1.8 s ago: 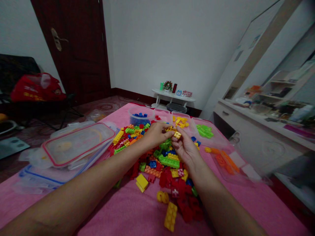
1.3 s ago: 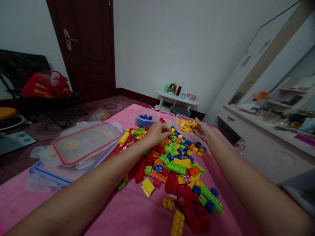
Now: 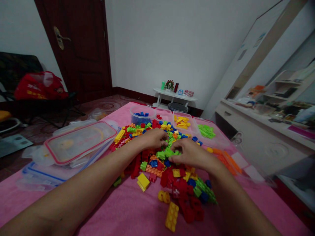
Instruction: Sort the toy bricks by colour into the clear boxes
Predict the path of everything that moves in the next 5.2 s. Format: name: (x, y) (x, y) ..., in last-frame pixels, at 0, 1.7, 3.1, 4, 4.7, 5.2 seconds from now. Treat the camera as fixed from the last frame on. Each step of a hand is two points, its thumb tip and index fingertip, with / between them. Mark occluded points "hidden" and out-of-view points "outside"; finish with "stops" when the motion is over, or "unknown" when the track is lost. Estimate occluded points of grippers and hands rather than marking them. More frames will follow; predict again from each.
small green brick: hidden hidden hidden (179, 128) (189, 130) (201, 132)
left hand: (166, 144)/(167, 142) (170, 153)/(176, 145) (168, 134)/(167, 130) (174, 119)/(174, 116) (173, 130)/(175, 129) (162, 130)/(164, 128)
right hand: (171, 158)/(175, 157) (208, 118)/(209, 120) (169, 150)/(168, 147) (180, 125)/(177, 128) (191, 123)/(190, 125) (197, 124)/(198, 124)

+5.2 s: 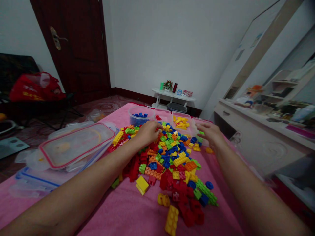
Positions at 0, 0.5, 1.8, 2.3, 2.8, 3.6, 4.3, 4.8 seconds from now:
orange brick: (191, 167) (191, 165) (192, 126) hidden hidden hidden hidden hidden
small orange brick: hidden hidden hidden hidden hidden (168, 129) (178, 136) (216, 129)
left hand: (160, 131)/(163, 129) (160, 140)/(164, 137) (182, 126)/(186, 123) (163, 141)/(168, 138) (162, 143)/(168, 139) (173, 135)/(171, 134) (177, 136)/(174, 134) (178, 138)/(180, 135)
right hand: (196, 125)/(197, 125) (196, 168)/(190, 161) (184, 130)/(184, 128) (217, 139)/(219, 138) (188, 147)/(187, 140) (189, 147)/(189, 147) (183, 137)/(183, 138) (218, 131)/(215, 127)

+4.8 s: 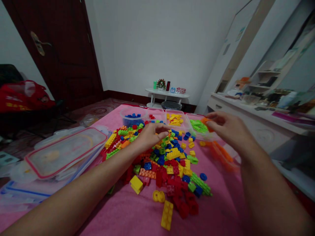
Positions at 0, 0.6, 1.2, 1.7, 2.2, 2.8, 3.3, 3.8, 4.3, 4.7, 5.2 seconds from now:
long yellow brick: (173, 155) (176, 154) (174, 155) (169, 130) (172, 130) hidden hidden hidden hidden hidden hidden
small yellow brick: (191, 145) (191, 145) (186, 138) (182, 132) (178, 133) hidden hidden hidden hidden hidden hidden
left hand: (169, 134)/(172, 131) (174, 157)/(183, 151) (170, 157)/(180, 160) (169, 133)/(172, 128) (169, 134)/(169, 124) (167, 148)/(168, 142) (168, 147)/(169, 142) (167, 147)/(169, 142) (167, 147)/(168, 141) (165, 135)/(167, 133) (147, 130)/(150, 126)
right hand: (207, 123)/(205, 120) (200, 138)/(197, 135) (193, 145)/(193, 140) (183, 136)/(185, 131) (175, 123)/(174, 125) (173, 118)/(174, 118) (175, 116)/(177, 115) (174, 123)/(172, 121) (164, 107)/(163, 105) (168, 125)/(168, 125) (156, 147)/(151, 140)

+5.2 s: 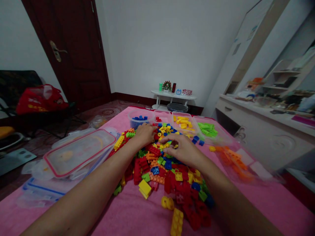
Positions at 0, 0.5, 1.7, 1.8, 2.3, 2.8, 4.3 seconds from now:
red brick: hidden (172, 162) (182, 127) (183, 126) (170, 134) hidden hidden
small red brick: hidden hidden (160, 132) (163, 134) (166, 138) hidden hidden
left hand: (155, 133)/(158, 129) (160, 138)/(161, 138) (169, 140)/(172, 129) (175, 137)/(176, 130) (168, 124)/(173, 129) (183, 125)/(182, 125) (168, 138)/(170, 137)
right hand: (165, 152)/(159, 144) (179, 160)/(172, 158) (186, 129)/(183, 125) (188, 128)/(185, 124) (184, 128)/(182, 129) (188, 144)/(186, 145) (185, 165)/(183, 157)

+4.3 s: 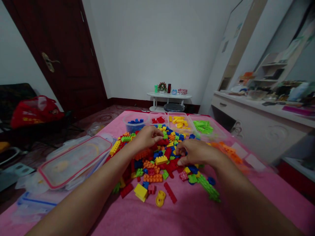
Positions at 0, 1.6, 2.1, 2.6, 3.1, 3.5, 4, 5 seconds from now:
small red brick: hidden hidden hidden hidden (181, 155) (172, 138) (166, 140) hidden
left hand: (162, 138)/(164, 137) (167, 129)/(169, 139) (166, 107)/(162, 107) (162, 148)/(167, 146) (169, 145)/(170, 142) (173, 127)/(179, 135) (172, 130)/(173, 133) (150, 145)/(156, 146)
right hand: (180, 164)/(179, 155) (173, 139)/(171, 135) (176, 142)/(174, 142) (171, 150)/(166, 147) (188, 160)/(180, 155) (176, 140)/(172, 135) (177, 133)/(175, 132) (169, 149)/(170, 149)

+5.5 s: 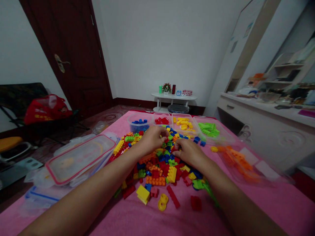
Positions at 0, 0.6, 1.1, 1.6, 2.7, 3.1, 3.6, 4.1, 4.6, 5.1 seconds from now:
small red brick: (176, 147) (182, 133) (182, 126) (164, 139) hidden hidden hidden hidden hidden hidden
left hand: (165, 137)/(168, 136) (181, 134)/(180, 136) (170, 126)/(176, 131) (172, 132)/(174, 133) (164, 108)/(163, 107) (161, 165)/(163, 159) (169, 145)/(173, 137) (169, 167)/(167, 157) (165, 160)/(170, 160) (162, 159)/(168, 159)
right hand: (175, 152)/(177, 151) (179, 137)/(181, 138) (183, 129)/(181, 129) (179, 160)/(178, 157) (179, 138)/(176, 137) (169, 160)/(165, 155) (184, 147)/(179, 146) (182, 160)/(182, 158) (178, 156)/(172, 151) (175, 156)/(172, 154)

